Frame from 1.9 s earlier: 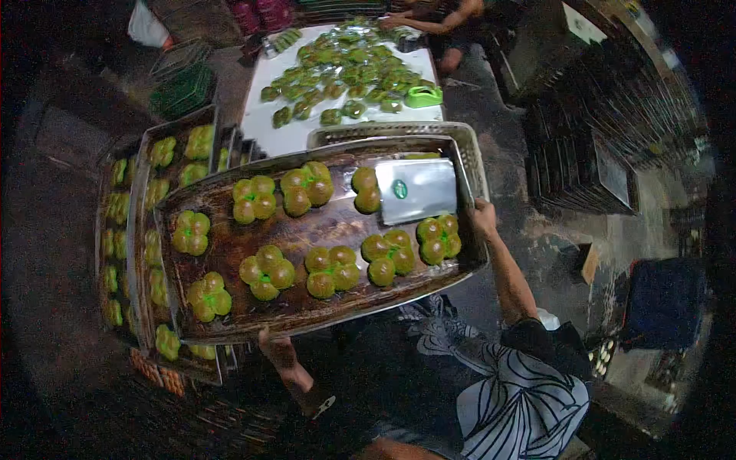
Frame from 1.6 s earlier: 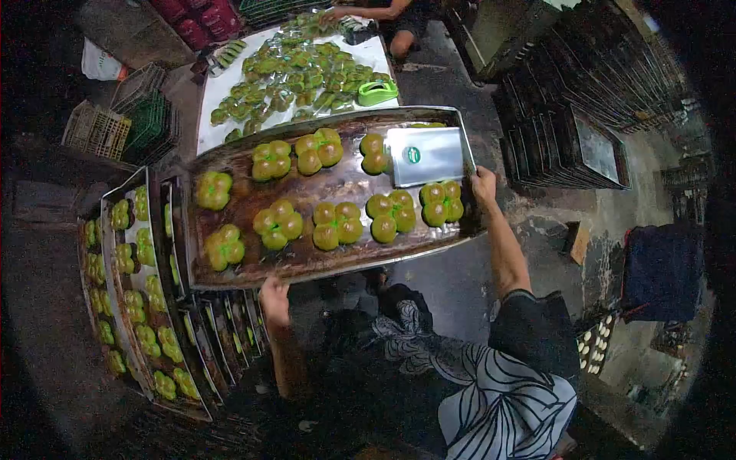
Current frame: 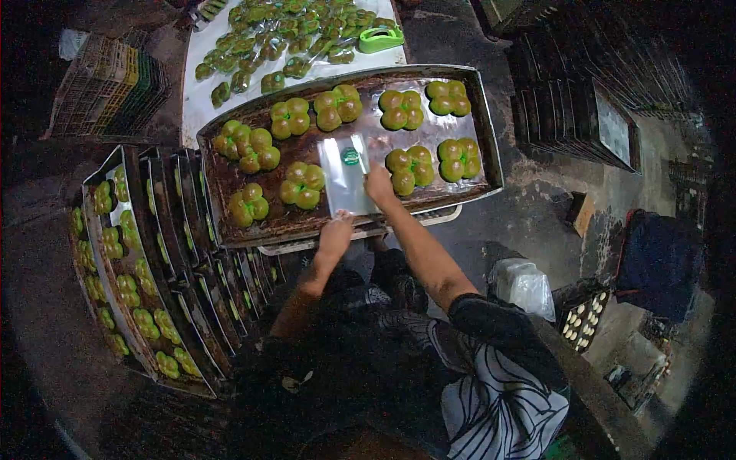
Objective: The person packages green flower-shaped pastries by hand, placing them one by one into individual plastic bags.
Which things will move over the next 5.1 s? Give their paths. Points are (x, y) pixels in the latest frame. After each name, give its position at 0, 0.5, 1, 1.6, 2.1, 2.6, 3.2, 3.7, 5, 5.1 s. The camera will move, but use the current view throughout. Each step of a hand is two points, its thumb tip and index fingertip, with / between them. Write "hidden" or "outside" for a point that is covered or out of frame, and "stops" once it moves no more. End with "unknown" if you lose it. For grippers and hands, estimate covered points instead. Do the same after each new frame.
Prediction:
green flower-shaped pastry: (302, 185) (302, 185) (302, 185) (254, 215) (276, 201) hidden hidden hidden hidden hidden
green flower-shaped pastry: (409, 169) (409, 169) (409, 169) (409, 169) (409, 169) (409, 169) (415, 156) (303, 199) hidden hidden
green flower-shaped pastry: (401, 109) (401, 109) (401, 109) (401, 109) (401, 109) (401, 109) (401, 109) (401, 109) (401, 109) (402, 94)
clear plastic bag with green logo: hidden (334, 219) (274, 171) (208, 260) (260, 211) hidden hidden hidden hidden hidden
clear plastic bag with green logo: hidden hidden hidden hidden hidden (323, 204) (284, 190) (278, 180) hidden hidden
clear plastic bag with green logo: hidden hidden hidden hidden hidden hidden hidden hidden (283, 174) (246, 180)
left hand: (353, 229)/(353, 216) (351, 242)/(350, 237) (305, 240)/(301, 227) (200, 269)/(202, 250) (270, 214)/(280, 200) (333, 225)/(331, 222) (279, 193)/(281, 183) (277, 200)/(290, 175) (270, 176)/(275, 164) (239, 180)/(242, 170)
right hand: (369, 176)/(370, 168) (361, 248)/(372, 251) (310, 187)/(292, 185) (250, 242)/(236, 227) (295, 218)/(296, 186) (336, 248)/(346, 238) (383, 175)/(398, 156) (311, 226)/(309, 207) (363, 148)/(371, 138) (389, 111)/(413, 89)

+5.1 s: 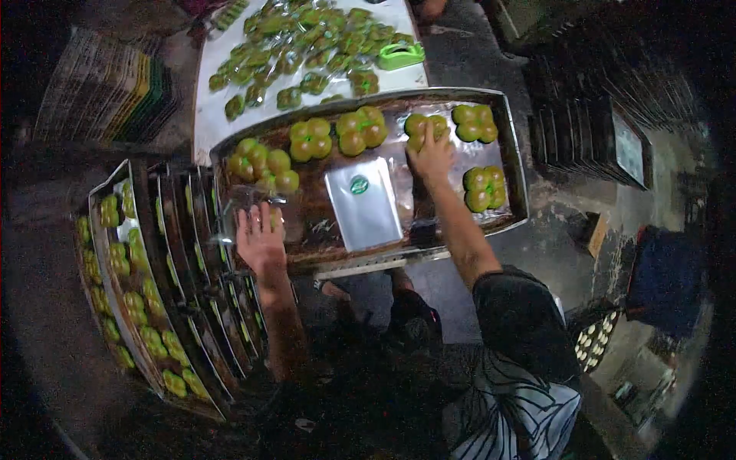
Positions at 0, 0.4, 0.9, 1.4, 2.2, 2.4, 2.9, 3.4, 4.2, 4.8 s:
green flower-shaped pastry: (425, 130) (290, 250) (354, 87) hidden hidden hidden hidden hidden hidden hidden
green flower-shaped pastry: (361, 130) (361, 130) (361, 130) (361, 130) (262, 253) (258, 231) (316, 51) hidden hidden hidden
green flower-shaped pastry: (475, 123) (475, 123) (475, 123) (475, 123) (475, 123) (475, 123) (475, 123) (475, 123) (324, 220) (362, 50)
clear plastic bag with green logo: (251, 221) (247, 236) (346, 88) hidden hidden hidden hidden hidden hidden hidden
clear plastic bag with green logo: hidden hidden hidden (326, 241) (221, 245) (246, 237) (316, 54) hidden hidden hidden
clear plastic bag with green logo: hidden hidden hidden hidden hidden hidden (329, 227) (375, 176) (280, 201) (338, 59)
left hand: (242, 222)/(246, 209) (244, 257)/(243, 219) (362, 260)/(360, 251) (369, 262)/(366, 254) (239, 259)/(238, 229) (264, 245)/(281, 224) (351, 269)/(350, 257) (379, 235)/(375, 217) (285, 223)/(294, 187) (332, 192)/(324, 195)
right hand: (407, 147)/(433, 123) (310, 281)/(292, 259) (319, 134)/(322, 116) (380, 229)/(368, 222) (273, 277)/(262, 261) (278, 258)/(282, 239) (316, 207)/(325, 182) (408, 195)/(386, 184) (340, 250)/(334, 220) (332, 127)/(327, 115)

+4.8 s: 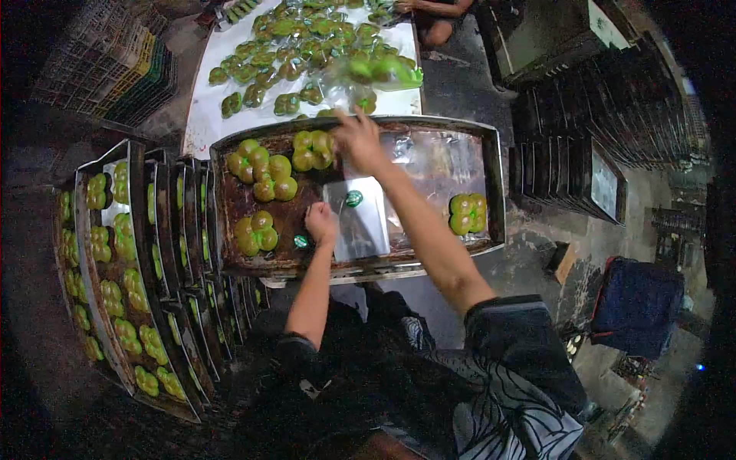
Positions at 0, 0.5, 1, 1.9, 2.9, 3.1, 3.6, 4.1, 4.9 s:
green flower-shaped pastry: (468, 213) (468, 213) (468, 213) (314, 218) hidden hidden hidden hidden hidden
green flower-shaped pastry: (313, 149) (313, 149) (313, 149) (313, 149) (313, 149) (311, 145) (256, 203) (287, 222) hidden
clear plastic bag with green logo: (306, 233) (381, 250) (361, 220) (309, 220) hidden hidden hidden hidden hidden
clear plastic bag with green logo: hidden hidden hidden hidden (227, 218) (198, 214) (200, 203) (285, 223) hidden
left hand: (326, 202)/(318, 204) (395, 257)/(391, 252) (370, 219)/(372, 208) (319, 238)/(332, 231) (220, 218)/(226, 210) (182, 224)/(188, 214) (224, 210)/(205, 194) (306, 248)/(304, 239) (284, 243)/(278, 229)
right hand: (344, 141)/(341, 129) (395, 260)/(399, 253) (429, 228)/(447, 216) (334, 238)/(341, 216) (281, 199)/(298, 173) (293, 159)/(307, 137) (260, 228)/(255, 188) (308, 215)/(313, 206) (291, 202)/(282, 203)

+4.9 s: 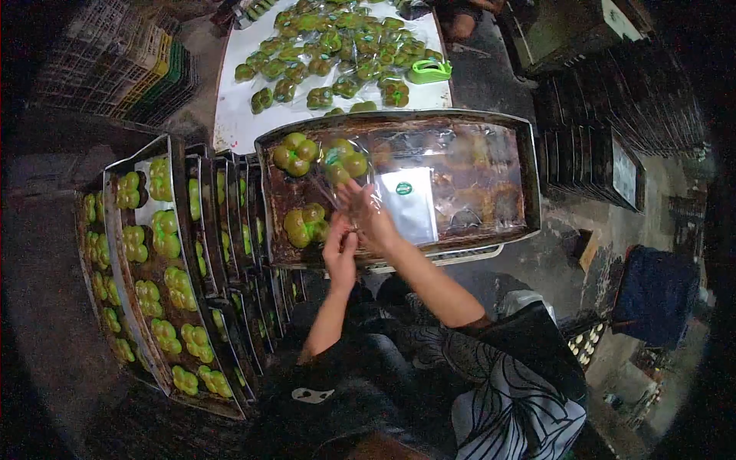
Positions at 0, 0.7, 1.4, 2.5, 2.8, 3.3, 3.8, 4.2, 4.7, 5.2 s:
green flower-shaped pastry: (344, 161) (281, 209) (389, 50) hidden hidden hidden hidden hidden hidden hidden
green flower-shaped pastry: (306, 225) (306, 225) (306, 225) (270, 234) (298, 211) (379, 47) hidden hidden hidden hidden
green flower-shaped pastry: (294, 154) (294, 154) (294, 154) (294, 154) (294, 154) (294, 154) (294, 154) (291, 152) (292, 197) (338, 204)
clear plastic bag with green logo: (345, 182) (242, 202) (385, 54) hidden hidden hidden hidden hidden hidden hidden
clear plastic bag with green logo: hidden hidden (368, 220) (237, 240) (281, 208) (378, 54) hidden hidden hidden hidden
clear plastic bag with green logo: hidden hidden hidden hidden hidden (374, 220) (340, 181) (243, 213) (251, 175) (320, 176)
left hand: (352, 232)/(345, 219) (251, 222)/(240, 203) (395, 259)/(393, 248) (243, 248)/(245, 228) (290, 221)/(305, 206) (391, 265)/(390, 258) (368, 231)/(362, 219) (240, 221)/(245, 210) (258, 188)/(266, 169) (313, 187)/(321, 171)
right hand: (359, 192)/(346, 193) (297, 235)/(287, 210) (368, 197)/(373, 176) (279, 247)/(274, 224) (307, 235)/(310, 207) (367, 169)/(378, 142) (378, 182)/(365, 173) (287, 171)/(289, 147) (288, 213)/(289, 192) (339, 218)/(385, 168)

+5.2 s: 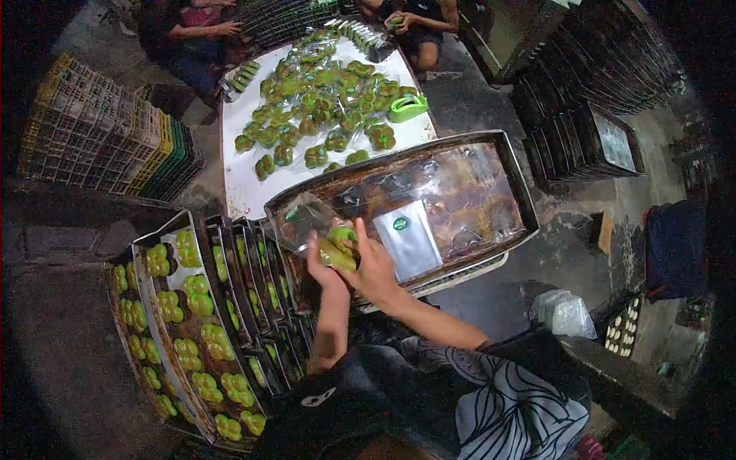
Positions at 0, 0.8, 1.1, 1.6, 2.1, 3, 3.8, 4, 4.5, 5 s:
metal baking tray: (193, 331) (193, 331) (193, 331) (217, 336) (342, 270) (372, 222) stops
stack of clear plastic bags: (407, 240) (404, 242) (322, 290) (286, 407) (323, 363) (346, 294) (388, 241) (395, 242) stops
green flower-shaped pastry: hidden hidden (208, 355) (208, 355) (208, 355) (208, 355) (338, 232) (323, 263) stops
green flower-shaped pastry: hidden hidden (351, 266) (351, 266) (351, 266) (351, 266) (351, 266) (351, 266) (351, 266) (336, 274)
clear plastic bag with green logo: hidden hidden hidden hidden hidden hidden hidden hidden (385, 285) (274, 322)
left hand: (314, 238)/(319, 223) (331, 327)/(336, 321) (302, 332)/(275, 325) (299, 377)/(295, 375) (324, 378)/(314, 376) (338, 304)/(336, 304) (384, 250)/(363, 242) (411, 291)/(402, 280) (418, 300)/(417, 299) (275, 329)/(266, 320)
right hand: (337, 258)/(362, 212) (411, 234)/(430, 225) (313, 288)/(315, 284) (245, 318)/(236, 306) (430, 306)/(433, 297) (456, 269)/(456, 257) (407, 242)/(409, 231) (420, 249)/(432, 228) (420, 279)/(406, 271) (343, 284)/(333, 266)

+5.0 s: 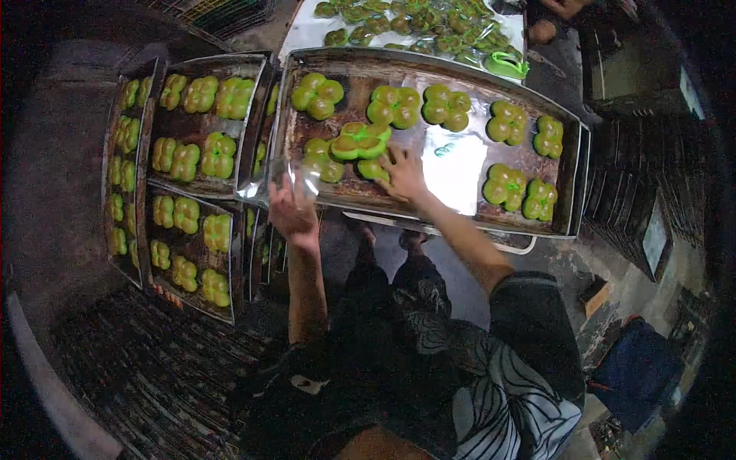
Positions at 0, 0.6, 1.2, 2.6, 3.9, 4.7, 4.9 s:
green flower-shaped pastry: (376, 167) (400, 175) hidden hidden hidden hidden hidden
green flower-shaped pastry: (393, 107) (393, 107) (393, 107) (393, 107) (392, 104) (419, 136) (500, 29)
clear plastic bag with green logo: (283, 184) (395, 167) hidden hidden hidden hidden hidden
clear plastic bag with green logo: hidden hidden (450, 221) (463, 102) hidden hidden hidden
clear plastic bag with green logo: hidden hidden hidden hidden (291, 129) (428, 136) (502, 30)
left hand: (282, 193)/(274, 179) (390, 164)/(411, 157) (452, 228)/(452, 221) (447, 217)/(448, 199) (286, 130)/(289, 123) (441, 177)/(441, 168) (438, 223)/(435, 213)
right hand: (378, 181)/(379, 156) (437, 194)/(458, 172) (453, 227)/(456, 224) (479, 102)/(477, 101) (394, 124)/(390, 94) (447, 127)/(457, 109) (455, 88)/(470, 69)

